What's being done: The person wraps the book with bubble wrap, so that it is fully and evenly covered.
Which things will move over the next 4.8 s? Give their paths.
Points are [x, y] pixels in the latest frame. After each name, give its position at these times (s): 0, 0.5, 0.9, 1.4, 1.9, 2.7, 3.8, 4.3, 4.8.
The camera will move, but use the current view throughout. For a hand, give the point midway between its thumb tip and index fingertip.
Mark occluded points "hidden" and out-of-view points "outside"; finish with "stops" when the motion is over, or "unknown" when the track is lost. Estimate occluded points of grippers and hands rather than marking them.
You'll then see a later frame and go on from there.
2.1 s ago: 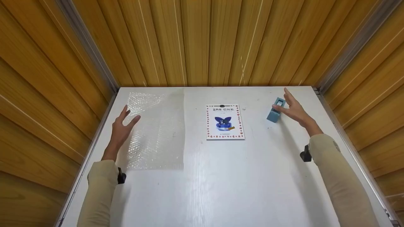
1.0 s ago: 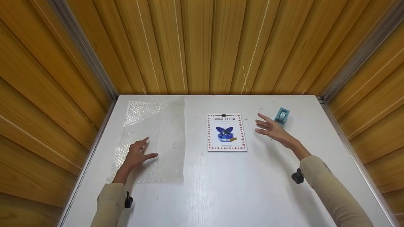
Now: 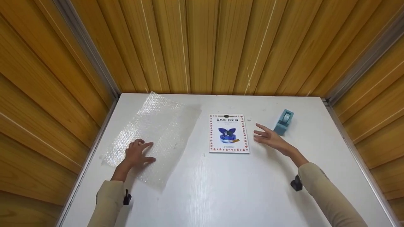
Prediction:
white book with blue cover illustration: [229, 133] [229, 133] [229, 133] [229, 133] [228, 133] [230, 136] [230, 130] [215, 128] [189, 126]
left hand: [156, 152] [156, 150] [180, 138] [209, 143] [214, 142] [217, 141] [216, 136] [198, 135] [172, 135]
right hand: [259, 133] [259, 137] [257, 140] [253, 144] [249, 142] [250, 147] [250, 142] [237, 139] [211, 136]

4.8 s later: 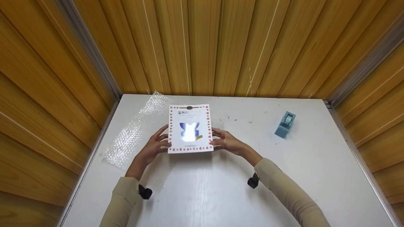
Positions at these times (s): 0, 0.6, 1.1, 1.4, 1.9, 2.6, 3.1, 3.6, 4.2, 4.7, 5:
white book with blue cover illustration: [190, 128] [171, 127] [161, 129] stops
left hand: [173, 136] [154, 137] [145, 140] [147, 141] [147, 140] [150, 141] [154, 141] [154, 140] [154, 140] [154, 140] [156, 138]
right hand: [212, 138] [192, 136] [179, 137] [180, 140] [181, 140] [180, 140] [189, 121] [184, 106] [179, 108] [179, 116] [179, 118]

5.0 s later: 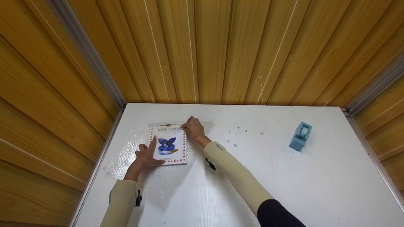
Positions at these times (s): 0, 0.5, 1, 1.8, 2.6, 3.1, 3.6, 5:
right hand: [186, 129] [187, 130] [192, 135] [186, 176] [175, 193] [170, 200] [168, 189] [175, 153]

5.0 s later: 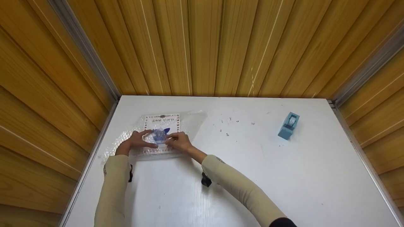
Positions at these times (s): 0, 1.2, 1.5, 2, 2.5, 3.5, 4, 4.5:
right hand: [169, 142] [179, 143] [188, 139] [201, 136] [198, 131] [189, 127] [179, 132] [176, 138]

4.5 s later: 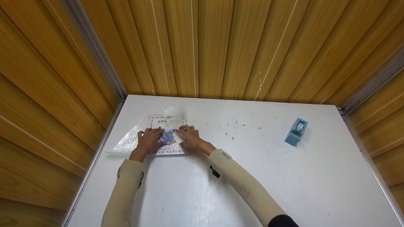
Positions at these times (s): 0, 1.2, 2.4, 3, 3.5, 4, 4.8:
left hand: [168, 137] [168, 138] [155, 151] [158, 147] [116, 156] [135, 150] [143, 142]

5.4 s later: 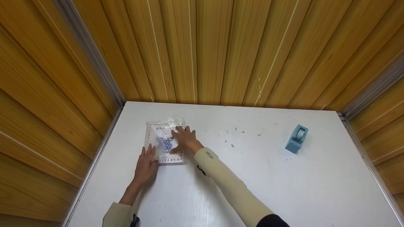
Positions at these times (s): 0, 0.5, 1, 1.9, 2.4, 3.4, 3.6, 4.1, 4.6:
left hand: [159, 154] [160, 153] [162, 145] unknown
right hand: [174, 142] [175, 143] [174, 143] [175, 144] [191, 159] [263, 150] [280, 146] [306, 147] [303, 145]

